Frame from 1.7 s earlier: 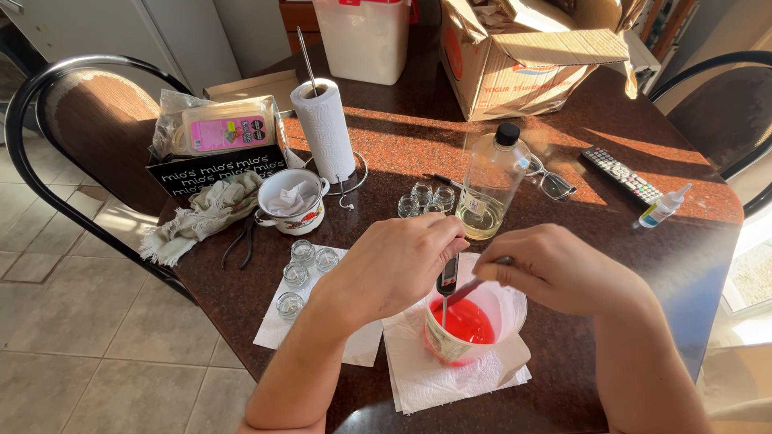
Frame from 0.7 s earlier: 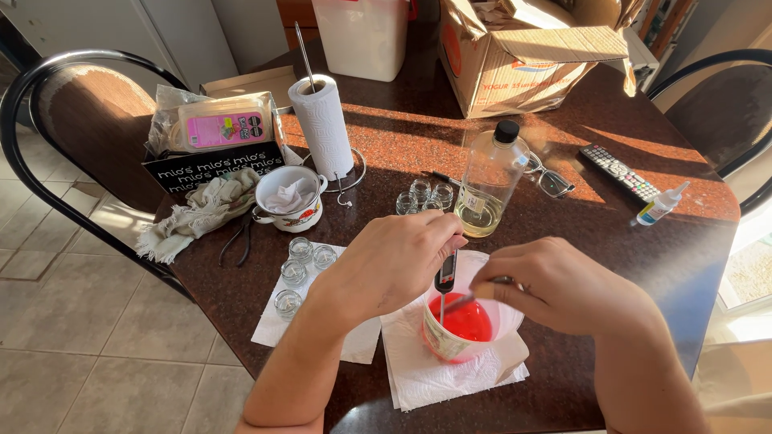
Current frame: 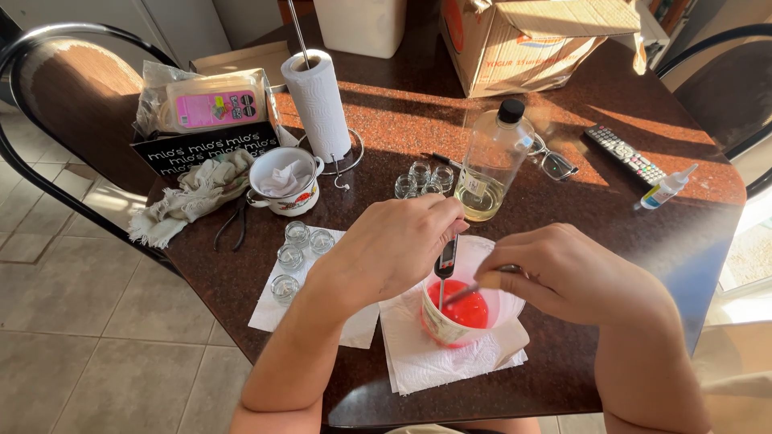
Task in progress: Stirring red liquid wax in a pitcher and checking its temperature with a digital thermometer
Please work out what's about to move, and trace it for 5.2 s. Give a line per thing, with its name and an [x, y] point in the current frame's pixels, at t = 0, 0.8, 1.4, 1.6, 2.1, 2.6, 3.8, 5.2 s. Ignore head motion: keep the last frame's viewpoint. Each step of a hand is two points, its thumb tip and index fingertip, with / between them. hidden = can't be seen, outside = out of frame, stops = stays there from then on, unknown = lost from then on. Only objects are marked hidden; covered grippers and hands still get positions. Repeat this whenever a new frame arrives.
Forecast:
metal stirring knife: [475, 287] [482, 272] [470, 288] [498, 298] [468, 280] [491, 273] [469, 263] [478, 252]
left hand: [461, 228]/[448, 232] [450, 221]/[450, 225] [455, 222]/[451, 227] [452, 222]/[449, 227] [458, 222]/[450, 226] [448, 220]/[446, 226] [455, 221]/[456, 223] [465, 212]/[452, 221]
right hand: [481, 284]/[478, 286] [491, 263]/[491, 269] [478, 287]/[476, 287] [490, 284]/[499, 291] [473, 279]/[469, 279] [490, 259]/[498, 265] [480, 243]/[479, 260] [482, 237]/[492, 244]

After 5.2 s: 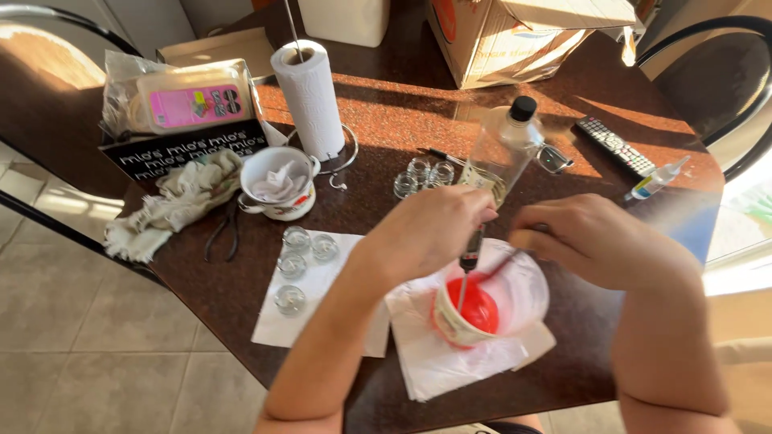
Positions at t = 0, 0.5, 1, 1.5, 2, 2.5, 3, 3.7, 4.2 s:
metal stirring knife: [507, 258] [512, 265] [505, 291] [529, 307] [498, 288] [513, 302] [530, 309] [520, 274] [511, 269]
right hand: [512, 243]/[519, 248] [522, 258]/[519, 257] [521, 285]/[511, 296] [530, 287]/[535, 294] [505, 271]/[510, 284] [514, 285]/[523, 300] [533, 299]/[517, 311] [520, 258]/[521, 264] [516, 258]/[512, 261]

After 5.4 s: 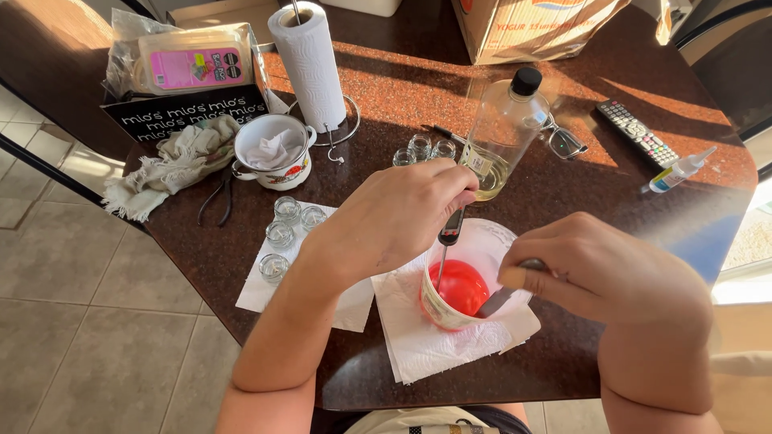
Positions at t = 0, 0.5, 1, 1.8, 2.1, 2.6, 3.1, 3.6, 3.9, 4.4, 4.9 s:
metal stirring knife: [502, 294] [498, 285] [492, 292] [483, 281] [483, 259] [485, 272] [489, 294] [499, 306] [485, 265] [483, 269] [483, 282]
right hand: [503, 285]/[499, 286] [499, 279]/[501, 281] [505, 287]/[498, 291] [497, 283]/[496, 283] [495, 261]/[489, 257] [492, 274]/[491, 276] [504, 291]/[491, 295] [506, 303]/[499, 313] [489, 266]/[484, 266] [492, 267]/[485, 270] [496, 278]/[491, 285]

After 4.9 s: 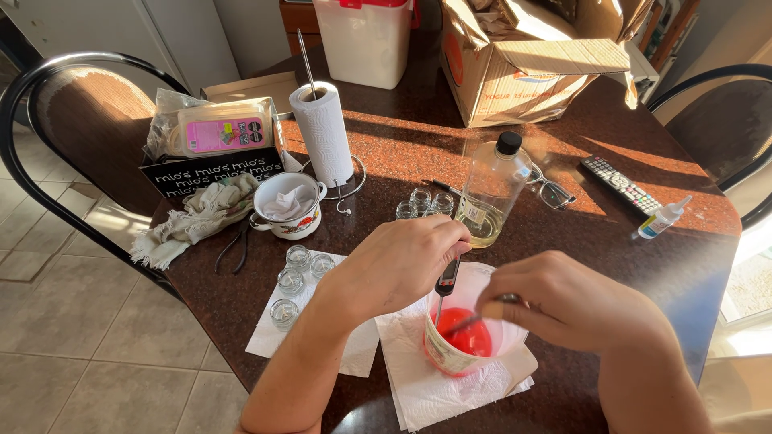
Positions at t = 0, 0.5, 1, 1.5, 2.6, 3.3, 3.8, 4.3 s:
metal stirring knife: [475, 318] [478, 326] [474, 318] [470, 307] [501, 325] [486, 291] [500, 330] [489, 322]
right hand: [485, 313]/[483, 322] [489, 320]/[483, 330] [484, 315]/[479, 324] [477, 305]/[469, 310] [496, 310]/[501, 323] [491, 280]/[494, 287] [493, 321]/[497, 328] [497, 305]/[489, 327]

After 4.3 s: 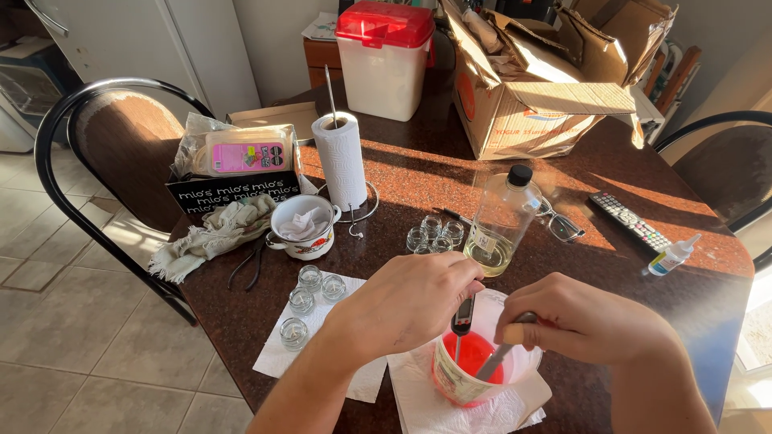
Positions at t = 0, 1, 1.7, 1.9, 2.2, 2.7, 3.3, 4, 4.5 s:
metal stirring knife: [501, 352] [503, 353] [506, 362] [497, 324] [514, 371] [517, 368] [513, 362] [507, 332] [498, 355]
right hand: [508, 335]/[500, 358] [509, 345]/[508, 354] [515, 355]/[513, 367] [507, 318]/[504, 322] [523, 370]/[517, 378] [519, 358]/[521, 365] [519, 356]/[518, 367] [514, 326]/[513, 330] [504, 347]/[501, 353]

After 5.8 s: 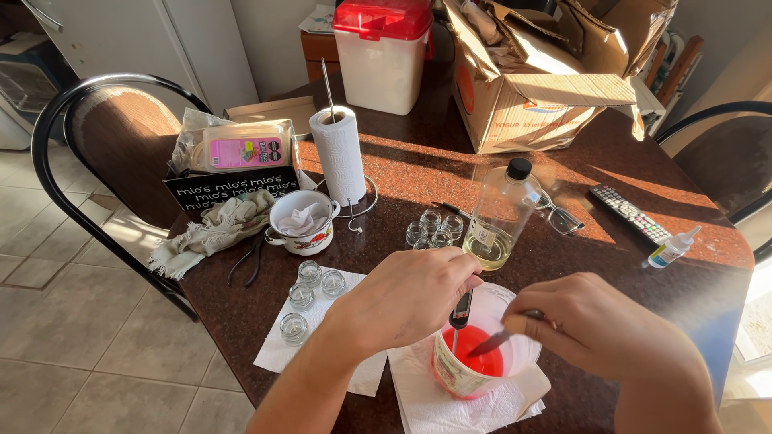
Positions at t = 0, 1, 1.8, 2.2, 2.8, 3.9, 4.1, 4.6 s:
metal stirring knife: [499, 338] [505, 357] [487, 323] [509, 349] [507, 320] [511, 339] [487, 325] [512, 342]
right hand: [505, 328]/[503, 332] [503, 352]/[504, 359] [496, 323]/[491, 325] [512, 342]/[512, 348] [511, 311]/[514, 316] [509, 324]/[510, 334] [495, 324]/[490, 328] [509, 325]/[518, 333]

